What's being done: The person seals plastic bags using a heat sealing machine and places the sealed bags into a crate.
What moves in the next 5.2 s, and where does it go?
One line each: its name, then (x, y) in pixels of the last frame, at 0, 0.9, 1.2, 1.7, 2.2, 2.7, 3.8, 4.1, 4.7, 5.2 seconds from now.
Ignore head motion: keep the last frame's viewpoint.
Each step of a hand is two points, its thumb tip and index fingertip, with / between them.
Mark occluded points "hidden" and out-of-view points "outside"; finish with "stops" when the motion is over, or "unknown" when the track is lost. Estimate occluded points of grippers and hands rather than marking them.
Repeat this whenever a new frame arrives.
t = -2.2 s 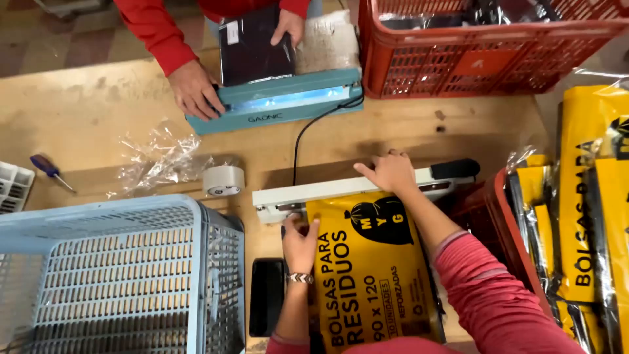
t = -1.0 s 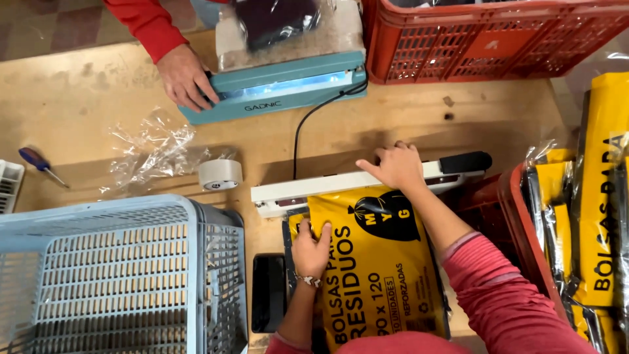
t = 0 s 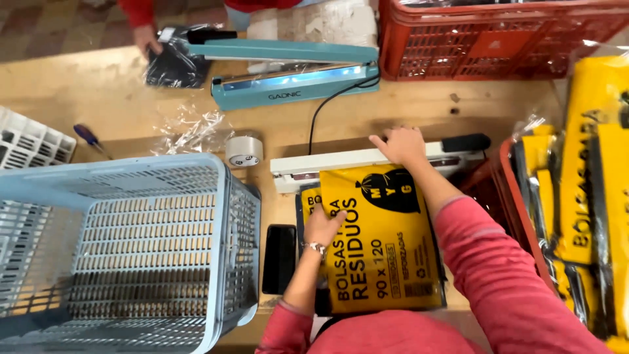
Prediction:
white heat sealer with black handle: (379, 159) (399, 150) stops
yellow 90x120 trash bag pack: (381, 238) (354, 267) (346, 269) (350, 286) (347, 274) (373, 254) (383, 249) stops
left hand: (344, 212)/(326, 210) (306, 254)/(302, 246) (300, 256)/(295, 245) (284, 211)/(284, 214) (268, 209)/(274, 214) (329, 206)/(313, 198) (327, 189)/(325, 181) (330, 192)/(332, 185) (324, 188)/(325, 181) (318, 181)/(311, 188)
right hand: (370, 136)/(384, 139) (359, 200)/(357, 202) (349, 201)/(353, 202) (376, 216)/(376, 214) (376, 199)/(397, 199) (391, 177)/(408, 179) (417, 175)/(428, 169) (429, 180)/(443, 186) (425, 168)/(426, 170) (417, 166)/(417, 166)

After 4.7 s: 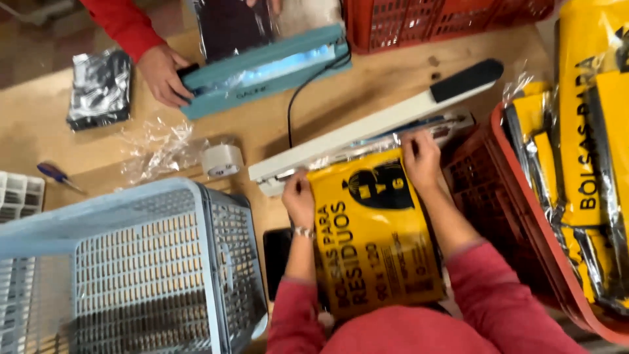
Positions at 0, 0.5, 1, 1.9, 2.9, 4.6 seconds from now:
white heat sealer with black handle: (375, 130) (375, 130) (371, 127) (358, 149) (356, 150) (356, 142)
yellow 90x120 trash bag pack: (374, 228) (376, 225) (375, 224) (374, 234) (374, 234) (369, 211)
left hand: (306, 179)/(306, 172) (301, 172)/(295, 180) (298, 171)/(290, 185) (324, 213)/(311, 208) (320, 210)/(310, 208) (325, 212)/(317, 207)
right hand: (405, 139)/(406, 142) (397, 138)/(397, 137) (351, 102)/(367, 102) (348, 128)/(373, 128) (344, 127)/(367, 131) (347, 109)/(363, 110)

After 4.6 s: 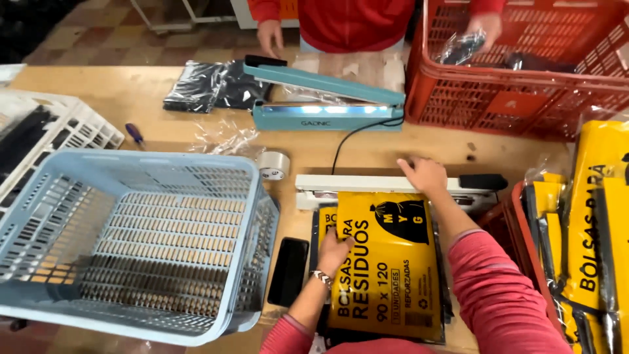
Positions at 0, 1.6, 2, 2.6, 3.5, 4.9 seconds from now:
white heat sealer with black handle: (398, 187) (393, 171) (393, 171) (393, 171) (393, 171) (426, 176)
yellow 90x120 trash bag pack: (385, 264) (190, 257) stops
yellow 90x120 trash bag pack: (616, 241) outside outside outside (398, 262) (397, 270)
right hand: (398, 158)/(409, 165) outside outside outside (442, 189)/(440, 191) (407, 149)/(417, 150)

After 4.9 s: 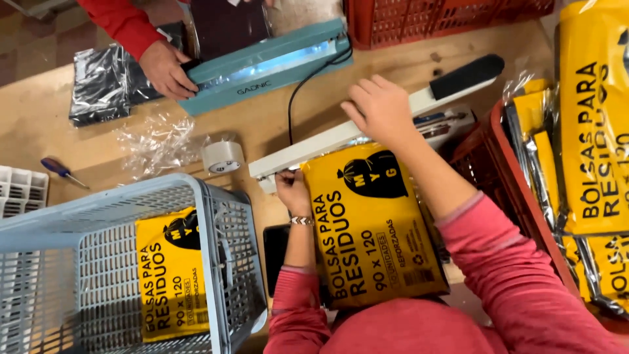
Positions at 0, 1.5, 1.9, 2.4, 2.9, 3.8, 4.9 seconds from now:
white heat sealer with black handle: (375, 126) (360, 146) (358, 147) (357, 146) (358, 141) (382, 125) (382, 125)
yellow 90x120 trash bag pack: (374, 224) (377, 235) (378, 236) (376, 235) (375, 215) (135, 202) (123, 198)
left hand: (297, 171)/(290, 178) (325, 220)/(306, 219) (325, 221)/(306, 219) (324, 221)/(306, 219) (324, 220)/(312, 222) outside outside
right hand: (344, 105)/(356, 103) (345, 124)/(366, 128) (346, 124)/(366, 128) (346, 123)/(366, 129) (345, 117)/(359, 118) (399, 148)/(394, 89) outside/(48, 171)

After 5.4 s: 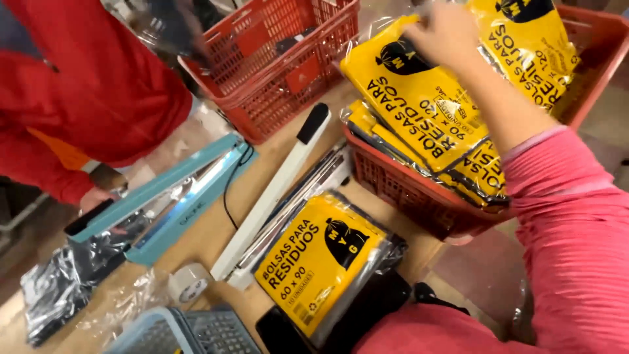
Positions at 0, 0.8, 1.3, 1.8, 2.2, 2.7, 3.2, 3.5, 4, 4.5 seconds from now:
white heat sealer with black handle: (277, 199) (277, 199) (277, 199) (277, 199) (277, 199) (277, 199) (277, 199) (277, 199) (291, 192) (295, 195)
yellow 90x120 trash bag pack: (421, 93) (424, 78) (280, 218) (356, 261) (361, 258) (361, 255) (363, 256) (367, 257) (368, 256) (361, 260)
right hand: (408, 30)/(423, 33) (448, 45)/(454, 18) (303, 191)/(292, 162) (326, 186)/(336, 188) (336, 180)/(334, 177) (331, 173)/(328, 172) (332, 177)/(329, 178) (299, 184)/(301, 181) (286, 184)/(305, 180) (288, 189)/(308, 183)

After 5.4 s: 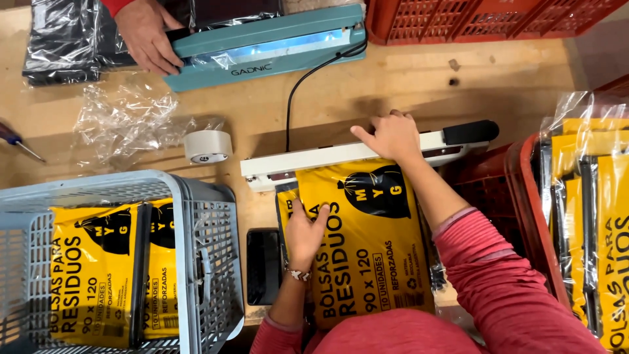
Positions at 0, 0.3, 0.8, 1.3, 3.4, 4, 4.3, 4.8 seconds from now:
white heat sealer with black handle: (369, 154) (368, 155) (367, 151) (381, 131) stops
yellow 90x120 trash bag pack: (364, 241) (363, 242) (364, 242) (369, 252) outside stops
yellow 90x120 trash bag pack: hidden hidden hidden hidden outside (541, 204) (406, 226) (378, 261)
left hand: (324, 205)/(298, 201) (323, 207)/(297, 202) (323, 238)/(297, 228) (320, 254)/(311, 242) (258, 279)/(258, 253) (511, 207)/(485, 175) (337, 217)/(325, 196) (320, 184)/(319, 184)
right hand: (353, 130)/(374, 134) (353, 129)/(374, 134) (357, 123)/(373, 130) (353, 97)/(359, 105) outside (496, 272)/(504, 248) (465, 153)/(499, 76) (420, 169)/(414, 168)

